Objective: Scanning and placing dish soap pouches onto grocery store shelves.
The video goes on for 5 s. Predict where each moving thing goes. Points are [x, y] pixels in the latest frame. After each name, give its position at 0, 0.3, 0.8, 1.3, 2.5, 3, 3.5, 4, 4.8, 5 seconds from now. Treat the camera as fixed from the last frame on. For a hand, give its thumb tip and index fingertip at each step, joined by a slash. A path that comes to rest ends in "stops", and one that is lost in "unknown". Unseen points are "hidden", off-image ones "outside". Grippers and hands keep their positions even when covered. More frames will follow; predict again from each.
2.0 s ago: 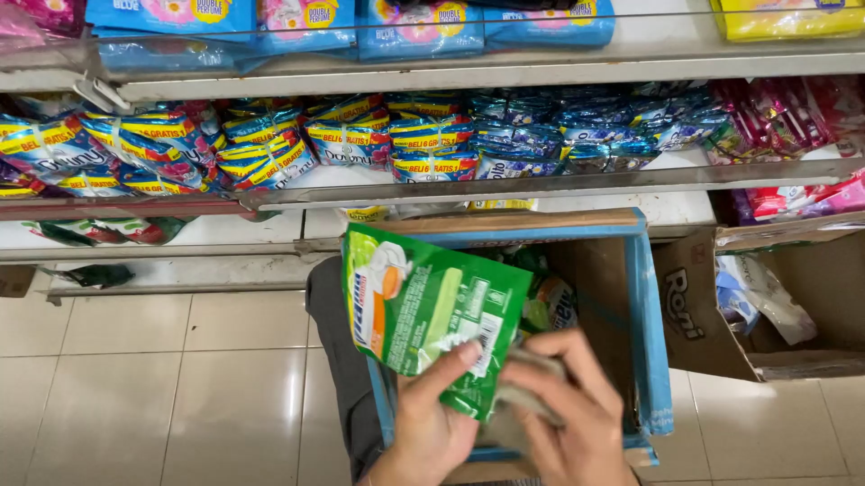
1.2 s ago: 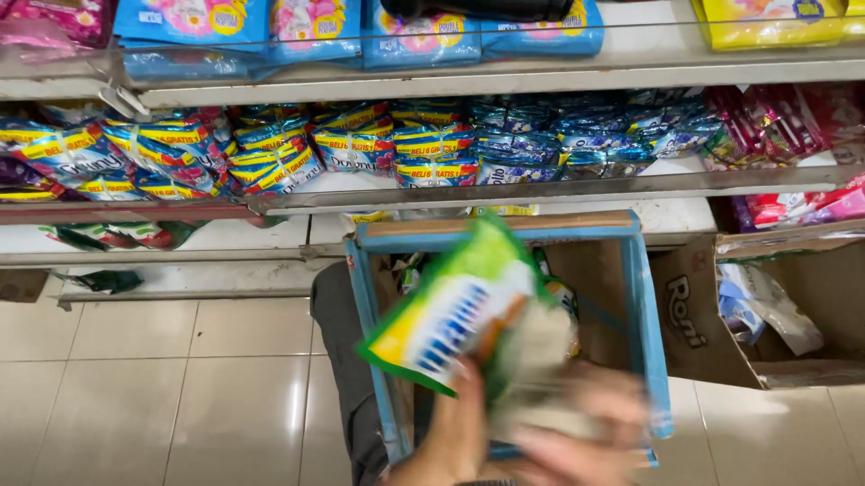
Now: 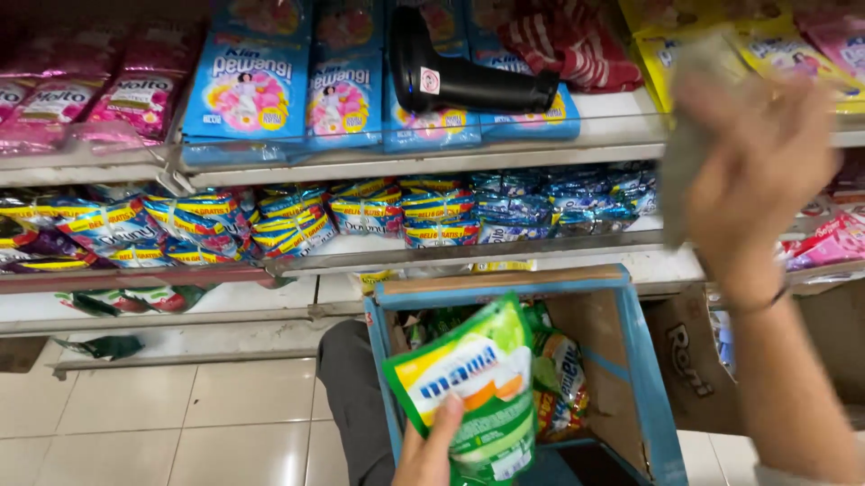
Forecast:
green Mama Lemon dish soap pouch: [470, 394] [460, 368] [451, 362] [437, 342] [441, 318] [447, 409] [458, 482] [450, 479] [411, 400] hidden
grey-beige cloth: [696, 142] [713, 81] [644, 110] stops
red checked cloth: [574, 47] [574, 47] [602, 27] [444, 437] [421, 383] [439, 379] [445, 367] [436, 365] [453, 381] [433, 387]
left hand: [452, 386]/[455, 365] [436, 362]/[448, 341] [426, 354]/[438, 339] [398, 357]/[466, 359] [368, 380]/[428, 339] [417, 440]/[452, 398] [444, 444]/[472, 398] [417, 377]/[462, 339] [413, 414]/[459, 381] [436, 385]/[479, 378]
right hand: [720, 128]/[695, 86] [726, 26]/[772, 16] [632, 8]/outside outside/[474, 477] [417, 468]/[387, 408] [445, 457]/[420, 413] [439, 444]/[415, 397] [428, 439]/[410, 384] [440, 463]/[422, 409] [426, 480]/[400, 425]

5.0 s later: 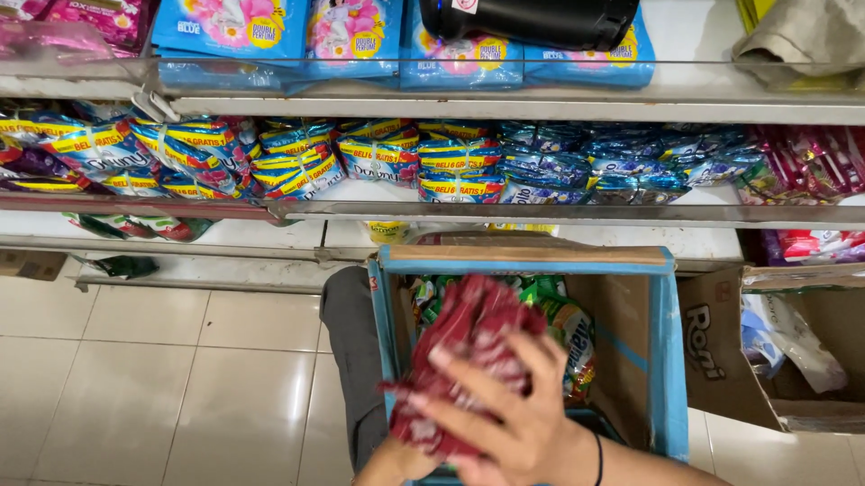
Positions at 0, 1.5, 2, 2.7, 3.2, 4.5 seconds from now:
green Mama Lemon dish soap pouch: hidden [434, 342] [459, 313] [424, 331] [425, 328] [442, 343]
red checked cloth: [466, 362] [465, 369] [450, 394] [485, 374] [486, 408] [501, 400]
left hand: [458, 346]/[505, 344] [423, 387]/[477, 345] [410, 381]/[470, 324] [384, 358]/[443, 326] [372, 352]/[436, 321] [393, 343]/[460, 324]
right hand: [451, 456]/[426, 396] [447, 454]/[431, 411] [442, 460]/[422, 432] [487, 448]/[464, 414] [502, 483]/[479, 466] [509, 484]/[486, 461]

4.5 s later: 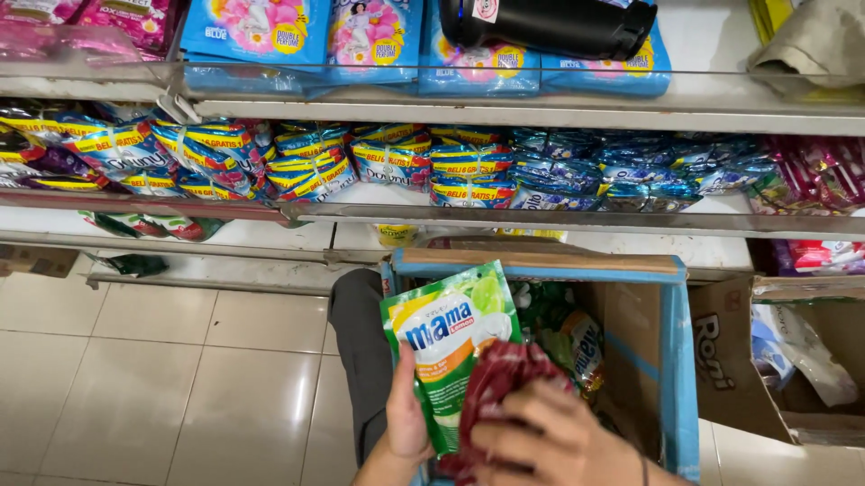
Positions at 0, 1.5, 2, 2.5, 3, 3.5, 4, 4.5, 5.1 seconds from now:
green Mama Lemon dish soap pouch: [449, 344] [524, 427] [507, 400] [506, 401] [506, 401] [505, 401] [516, 376] [542, 379] [562, 380]
red checked cloth: [507, 402] [582, 381] [626, 367] [613, 364] [596, 360] [596, 364] [582, 353] [593, 359] [482, 349]
left hand: [400, 342]/[467, 325] [485, 365]/[498, 354] [418, 340]/[479, 316] unknown
right hand: outside/[490, 462] [551, 436]/[562, 352] [597, 385]/[631, 325] unknown

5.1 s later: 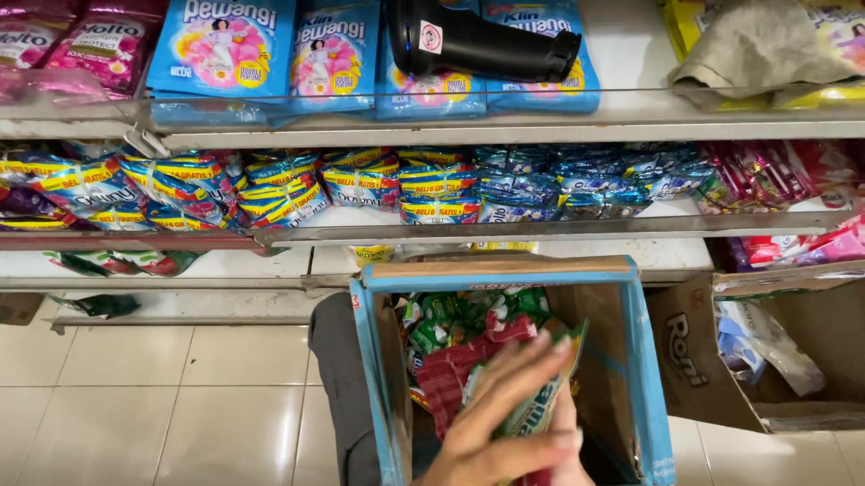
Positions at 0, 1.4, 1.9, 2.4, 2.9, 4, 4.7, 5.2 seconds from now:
green Mama Lemon dish soap pouch: [530, 398] [473, 351] [545, 413] [458, 409] [423, 356] [423, 337] [399, 322] [453, 326]
red checked cloth: [466, 371] [510, 381] [527, 321] [539, 375] [519, 404] [664, 236] [683, 44] [683, 44]
left hand: outside/[572, 435] [441, 463]/[470, 403] [542, 455]/[523, 365] [450, 430]/[473, 370] [418, 391]/[422, 320] [441, 357]/[436, 319] [397, 363]/[427, 305] [413, 380]/[362, 298]
right hand: [562, 405]/[543, 366] [442, 426]/[473, 388] [541, 450]/[543, 414] [501, 412]/[531, 360] [505, 422]/[519, 395] [628, 286]/[618, 258] [427, 405]/[403, 327] [502, 357]/[472, 310]

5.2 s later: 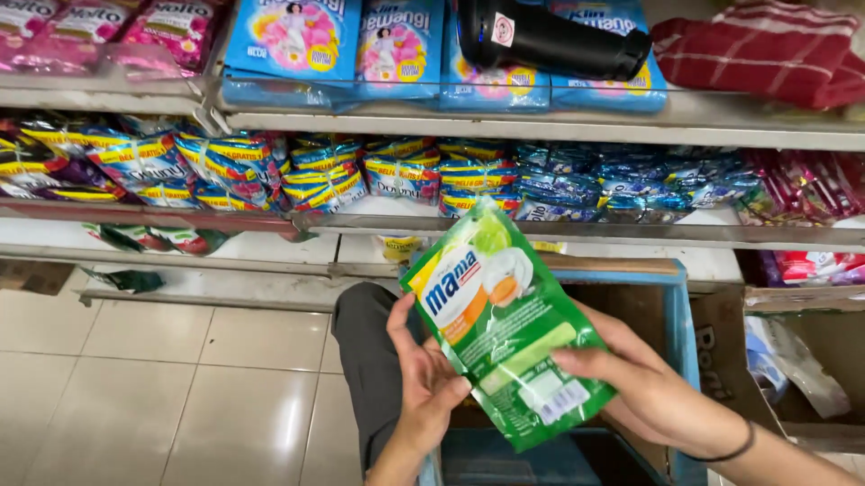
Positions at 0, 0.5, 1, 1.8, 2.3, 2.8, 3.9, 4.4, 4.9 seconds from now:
green Mama Lemon dish soap pouch: [507, 324] [480, 326] [429, 313] [395, 351] [397, 352] [406, 353] [424, 294] outside hidden
black barcode scanner: [541, 38] [541, 38] [526, 18] [649, 445] [673, 448] [664, 208] [662, 13] stops
left hand: [467, 374]/[411, 289] [476, 395]/[479, 320] [491, 382]/[458, 321] [483, 369]/[458, 343] [487, 369]/[466, 347] [487, 373]/[462, 344] [473, 316]/[466, 265] unknown
right hand: [558, 360]/[524, 310] [546, 337]/[522, 292] [536, 67]/outside outside/[636, 376] outside/[669, 365] [694, 270]/[683, 164] [508, 381]/[488, 303] outside unknown

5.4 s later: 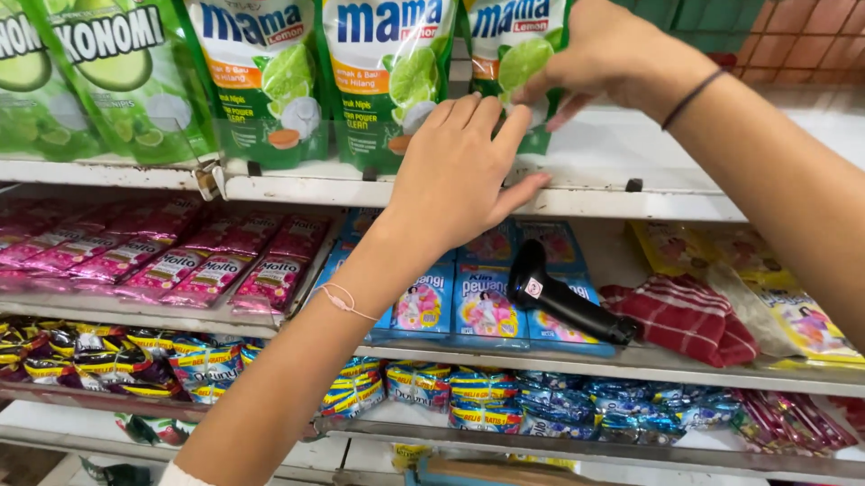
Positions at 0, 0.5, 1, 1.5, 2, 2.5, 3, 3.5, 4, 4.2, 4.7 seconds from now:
green Mama Lemon dish soap pouch: [514, 61] [468, 57] [461, 54] hidden hidden hidden hidden hidden hidden hidden hidden
left hand: [545, 178]/[520, 109] [537, 179]/[512, 125] [539, 178]/[513, 128] [537, 178]/[510, 127] [528, 274]/[536, 199] outside outside outside outside outside outside
right hand: [524, 95]/[537, 71] [453, 42]/[444, 42] [432, 40]/[427, 52] [427, 45]/[425, 51] [651, 186]/[624, 182] outside outside outside outside outside outside

